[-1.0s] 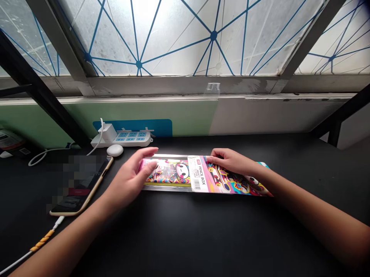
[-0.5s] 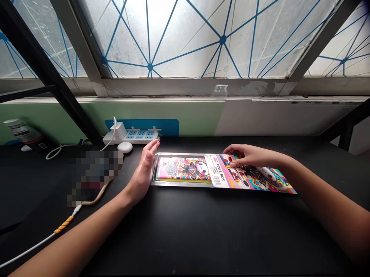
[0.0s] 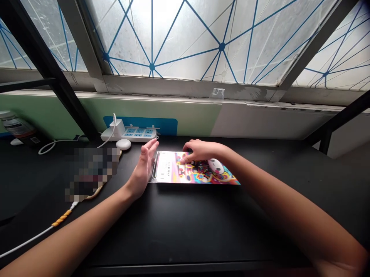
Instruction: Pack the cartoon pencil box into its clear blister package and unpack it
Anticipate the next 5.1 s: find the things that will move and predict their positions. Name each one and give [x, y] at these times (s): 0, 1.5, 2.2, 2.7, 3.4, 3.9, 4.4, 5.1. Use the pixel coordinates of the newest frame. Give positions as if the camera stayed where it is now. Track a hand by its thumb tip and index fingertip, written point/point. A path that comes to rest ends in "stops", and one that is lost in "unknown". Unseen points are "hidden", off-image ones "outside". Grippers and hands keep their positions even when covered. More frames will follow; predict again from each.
cartoon pencil box: hidden [189, 160] [186, 170] [187, 171] [192, 171] [194, 170] [190, 168] hidden
clear plastic blister tray: [155, 168] [190, 160] [188, 172] [188, 173] [194, 173] [196, 169] [192, 168] hidden
printed cartoon backing card: [197, 168] [189, 169] [190, 186] [190, 187] [196, 188] [197, 152] [192, 159] [192, 169]
left hand: [142, 146]/[158, 139] [143, 138]/[161, 146] [165, 183]/[170, 158] [166, 185]/[170, 159] [168, 182]/[176, 158] [168, 162]/[162, 138] [169, 171]/[167, 162] [164, 162]/[162, 152]
right hand: [180, 165]/[183, 153] [221, 163]/[228, 164] [216, 187]/[202, 174] [210, 185]/[203, 157] [213, 183]/[206, 158] [215, 174]/[216, 155] [217, 170]/[212, 164] [204, 190]/[195, 173]

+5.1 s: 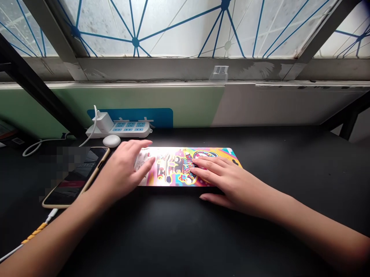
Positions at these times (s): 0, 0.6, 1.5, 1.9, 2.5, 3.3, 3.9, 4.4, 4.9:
cartoon pencil box: hidden hidden hidden hidden [156, 165] [154, 162] [164, 163] [170, 153] [176, 154]
clear plastic blister tray: hidden hidden hidden hidden [154, 167] [138, 173] [148, 181] [160, 165] [168, 159]
printed cartoon backing card: [188, 167] [189, 168] [212, 173] [214, 172] [218, 167] [222, 166] [279, 179] [223, 228] [182, 192]
left hand: [153, 161]/[152, 148] [147, 153]/[144, 142] [162, 164]/[164, 153] [160, 161]/[161, 152] [124, 152]/[128, 148] [169, 174]/[169, 153] [168, 167]/[172, 152] [175, 157]/[178, 144] [179, 157]/[184, 149]
right hand: [203, 193]/[191, 172] [205, 196]/[191, 171] [197, 194]/[183, 172] [201, 194]/[187, 171] [216, 181]/[198, 167] [212, 172]/[190, 162] [272, 190]/[251, 172] [212, 249]/[175, 232] [146, 224]/[138, 198]

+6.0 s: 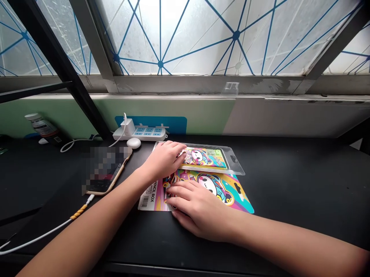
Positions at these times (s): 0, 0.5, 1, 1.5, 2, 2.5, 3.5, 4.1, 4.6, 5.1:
cartoon pencil box: [192, 157] [192, 156] [191, 157] [192, 157] [191, 155] [191, 148] [208, 204] [206, 208] [198, 198] [203, 202]
printed cartoon backing card: [197, 191] [196, 191] [192, 174] stops
left hand: [186, 154]/[188, 150] [186, 156]/[187, 151] [185, 156]/[186, 151] [185, 156]/[187, 152] [178, 153]/[175, 146] [174, 155]/[172, 145] [158, 225]/[161, 178] [162, 223]/[150, 169] [155, 205]/[157, 183] [158, 199]/[161, 188]
right hand: [174, 211]/[167, 205] [174, 212]/[169, 210] [200, 158]/[200, 161] [209, 166]/[208, 152] [208, 165]/[211, 154] [213, 154]/[215, 150] [238, 227]/[233, 194] [246, 180]/[243, 187] [243, 210]/[237, 188] [241, 192]/[234, 183]

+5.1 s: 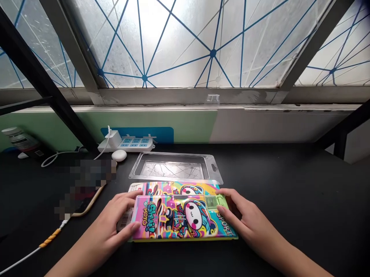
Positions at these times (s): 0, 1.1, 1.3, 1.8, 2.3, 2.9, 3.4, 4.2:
cartoon pencil box: [183, 218] [181, 216] [181, 217] [175, 221] [185, 218] [183, 211] [181, 156] [176, 166]
left hand: [136, 218]/[141, 204] [138, 234]/[133, 186] [138, 233]/[134, 186] [121, 243]/[141, 198] [136, 227]/[144, 195] [138, 231]/[137, 187] [155, 170]/[150, 149] [155, 175]/[152, 160]
right hand: [219, 205]/[215, 196] [172, 201]/[170, 201] [172, 200]/[167, 201] [182, 274]/[162, 255] [230, 250]/[223, 197] [222, 235]/[219, 193] [207, 167]/[208, 148] [204, 176]/[198, 169]

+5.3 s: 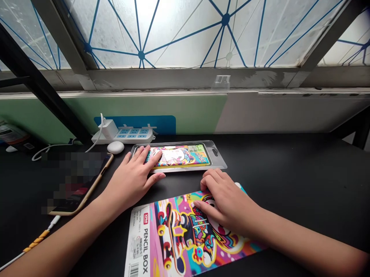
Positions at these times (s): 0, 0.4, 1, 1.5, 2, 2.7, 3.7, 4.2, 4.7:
cartoon pencil box: [175, 156] [175, 156] [171, 165] [172, 168] [173, 168] [177, 182] hidden hidden hidden
clear plastic blister tray: [178, 158] [177, 158] [174, 167] [177, 172] [179, 171] [179, 185] hidden hidden hidden
printed cartoon backing card: [194, 232] [237, 178] [247, 181] [255, 177] [262, 172] [247, 192] [194, 185] [189, 179] [195, 188]
left hand: [163, 173]/[162, 152] [160, 169]/[159, 160] [158, 173]/[165, 163] [156, 188]/[164, 164] [158, 187]/[165, 163] [171, 202]/[179, 176] [117, 148]/[138, 148] [142, 166]/[140, 150] [149, 157]/[144, 150]
right hand: [196, 199]/[205, 196] [230, 156]/[241, 165] [225, 162]/[233, 168] [232, 162]/[239, 166] [235, 154]/[241, 158] [217, 166]/[223, 173] [162, 170]/[170, 158] [210, 161]/[212, 152] [223, 178]/[224, 171]

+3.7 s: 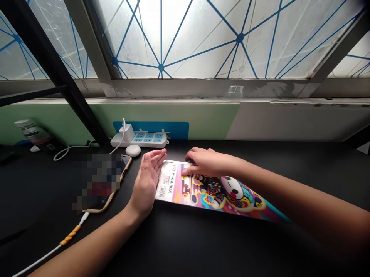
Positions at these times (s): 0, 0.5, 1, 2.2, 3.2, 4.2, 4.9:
cartoon pencil box: hidden hidden hidden [205, 185] [211, 178] [205, 184] hidden
clear plastic blister tray: hidden hidden hidden [208, 189] [213, 181] [208, 186] hidden
printed cartoon backing card: [213, 189] [208, 183] [214, 193] [210, 208] [218, 200] [207, 178] [202, 180]
left hand: [147, 152]/[162, 152] [163, 169]/[160, 154] [168, 161]/[162, 154] [185, 197]/[183, 169] [187, 199]/[191, 168] [170, 177]/[168, 177] [186, 197]/[185, 171]
right hand: [181, 174]/[187, 162] [229, 166]/[228, 158] [242, 184]/[241, 177] [255, 207]/[227, 185] [240, 190]/[235, 158] [244, 197]/[245, 181] [242, 200]/[225, 183]

